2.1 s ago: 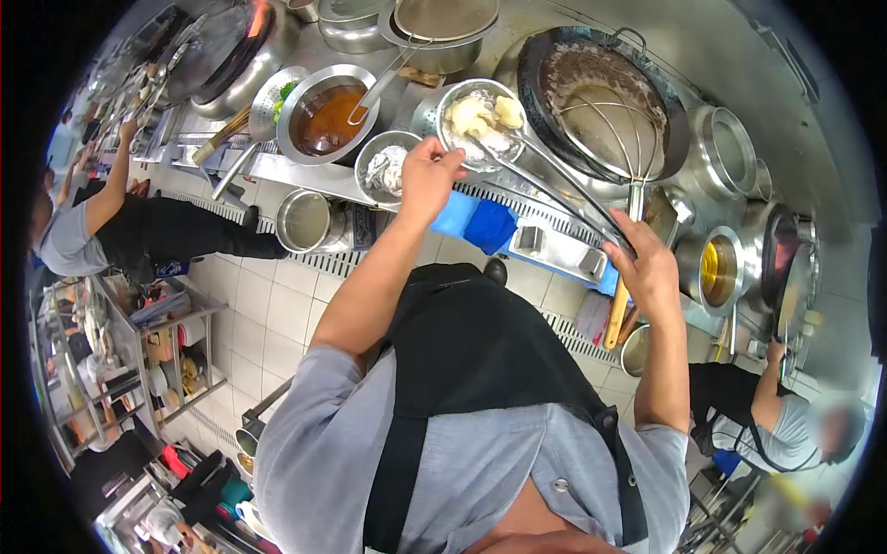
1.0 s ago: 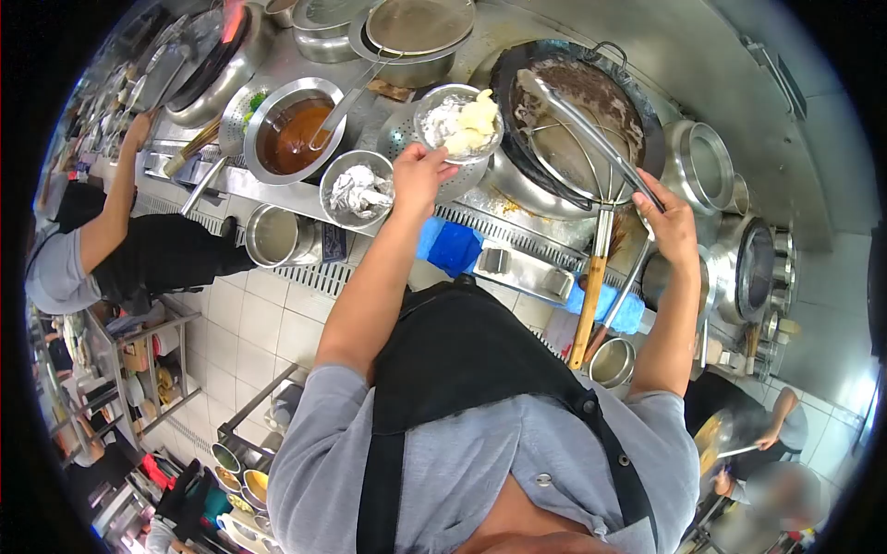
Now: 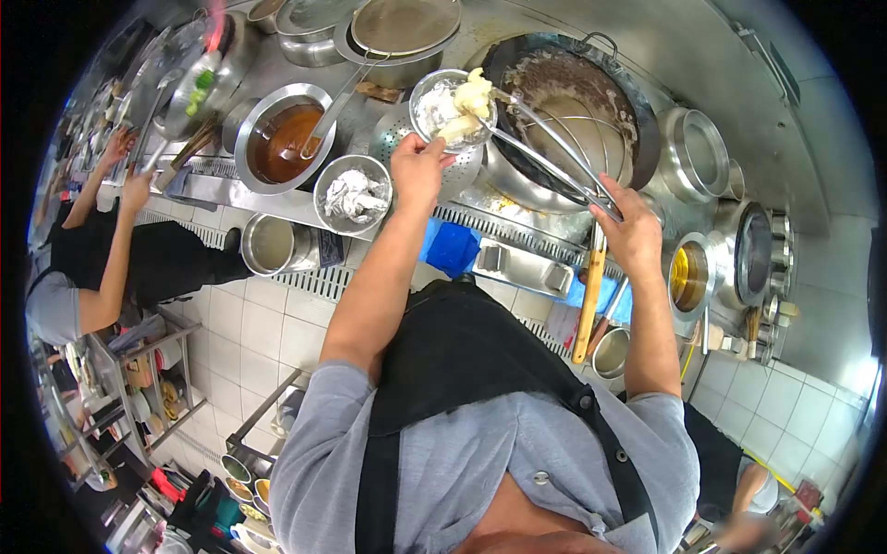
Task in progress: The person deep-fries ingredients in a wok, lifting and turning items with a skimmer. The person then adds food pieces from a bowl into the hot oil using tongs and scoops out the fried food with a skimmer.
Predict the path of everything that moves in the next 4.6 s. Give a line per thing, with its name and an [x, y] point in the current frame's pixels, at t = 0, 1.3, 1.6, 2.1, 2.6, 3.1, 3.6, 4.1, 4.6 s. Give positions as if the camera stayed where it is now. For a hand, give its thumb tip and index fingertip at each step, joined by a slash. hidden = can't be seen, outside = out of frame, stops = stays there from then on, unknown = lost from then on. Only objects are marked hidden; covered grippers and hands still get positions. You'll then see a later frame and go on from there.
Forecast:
small steel bowl dusted with starch: [453, 111] [445, 131] [448, 130] [462, 127] [466, 110] [474, 106] [478, 105] [470, 105] [460, 117]
long metal tongs: [552, 155] [560, 176] [606, 121] [558, 171] [591, 134] [576, 149] [587, 124] [628, 106] [651, 121]
bunch of pale yellow food pieces: [468, 102] [536, 78] [536, 78] hidden hidden hidden hidden hidden hidden
starch-coated food piece: hidden hidden hidden [459, 127] [503, 80] [481, 104] [475, 82] [537, 49] hidden
left hand: [441, 137]/[436, 146] [429, 157]/[421, 166] [432, 156]/[428, 160] [445, 156]/[439, 166] [453, 135]/[446, 141] [462, 132]/[455, 137] [464, 131]/[457, 133] [458, 132]/[449, 137] [446, 144]/[440, 149]
right hand: [595, 210]/[604, 178] [622, 227]/[623, 195] [641, 168]/[652, 149] [614, 218]/[619, 186] [641, 201]/[644, 179] [632, 202]/[635, 176] [644, 191]/[648, 164] [667, 184]/[672, 162] [670, 174]/[686, 158]

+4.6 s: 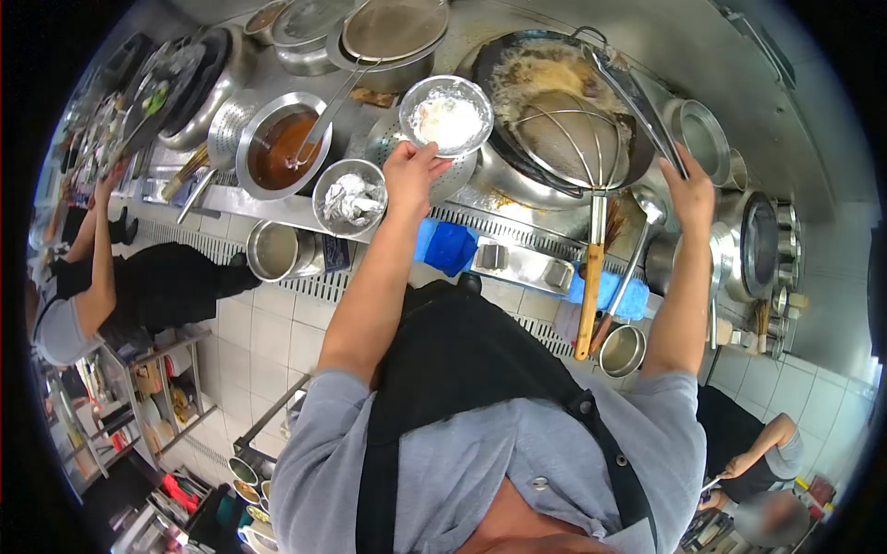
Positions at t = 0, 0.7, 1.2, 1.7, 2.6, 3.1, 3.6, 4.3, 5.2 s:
small steel bowl dusted with starch: [446, 116] [441, 114] [446, 117] [462, 123] [461, 107] [448, 114] [448, 106] [409, 176] [370, 228]
long metal tongs: [639, 108] [579, 126] [611, 117] [629, 108] [591, 125] [596, 108] [570, 151] [618, 190] [527, 296]
starch-coated food piece: hidden hidden [428, 119] [444, 123] [526, 71] hidden hidden hidden hidden
left hand: [434, 144]/[428, 149] [432, 140]/[426, 146] [436, 146]/[430, 153] [449, 149]/[445, 153] [451, 133]/[446, 140] [438, 142]/[433, 150] [437, 136]/[431, 146] [391, 208]/[386, 215] [351, 260]/[348, 264]
right hand: [661, 161]/[678, 144] [625, 188]/[630, 166] [643, 177]/[655, 158] [648, 158]/[662, 146] [625, 186]/[631, 165] [625, 155]/[636, 131] [617, 199]/[619, 170] [621, 264]/[647, 246] [512, 351]/[549, 336]

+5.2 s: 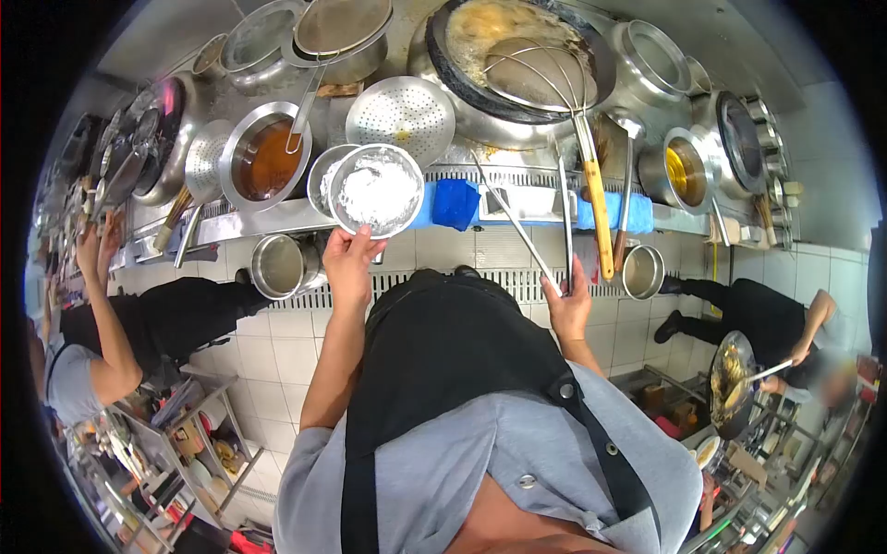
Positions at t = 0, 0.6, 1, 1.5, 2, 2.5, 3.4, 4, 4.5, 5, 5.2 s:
small steel bowl dusted with starch: [376, 191] [427, 214] [385, 416] outside [626, 493] hidden hidden hidden hidden hidden hidden
long metal tongs: [542, 222] [510, 185] [528, 186] stops
mesh skimmer with wooden handle: [550, 83] [550, 83] [550, 83] [550, 83] [550, 83] [550, 83] [550, 83] [552, 83] [559, 64] [577, 50] [562, 52]
left hand: [364, 227]/[362, 232] [420, 252]/[421, 258] [407, 431]/[413, 430] [568, 546]/[569, 541] [642, 490]/[643, 486] [577, 530]/[574, 527] [487, 251]/[488, 243] [360, 221]/[358, 223] [385, 243]/[383, 242] [456, 277]/[453, 276] [455, 289]/[452, 288]
right hand: [544, 279]/[575, 256] [534, 206]/[554, 177] [500, 282]/[477, 265] [511, 396]/[491, 397] [558, 457]/[542, 461] [529, 478]/[510, 475] [472, 261]/[442, 227] [593, 222]/[608, 187] [658, 187]/[659, 151] [664, 155]/[652, 157] [654, 156]/[635, 154]

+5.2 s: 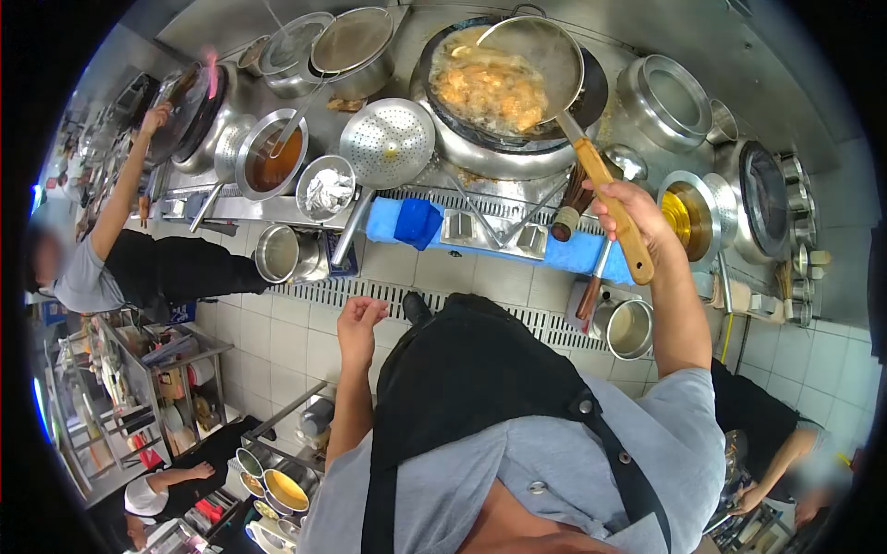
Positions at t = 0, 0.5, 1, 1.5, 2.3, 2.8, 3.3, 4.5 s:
mesh skimmer with wooden handle: [538, 79] [539, 79] [543, 69] [557, 44] [517, 62] [536, 41] [517, 64] [510, 61]
left hand: [376, 301]/[376, 300] [358, 371]/[356, 372] [329, 332]/[329, 333] [341, 352]/[341, 357] [356, 333]/[354, 335] [358, 377]/[355, 374] [366, 361]/[364, 361] [358, 343]/[357, 345]
right hand: [604, 188]/[588, 186] [594, 220]/[589, 218] [569, 237]/[575, 207] [586, 154]/[587, 156] [554, 156]/[544, 158] [587, 149]/[586, 151] [563, 160]/[549, 163] [566, 159]/[552, 163]

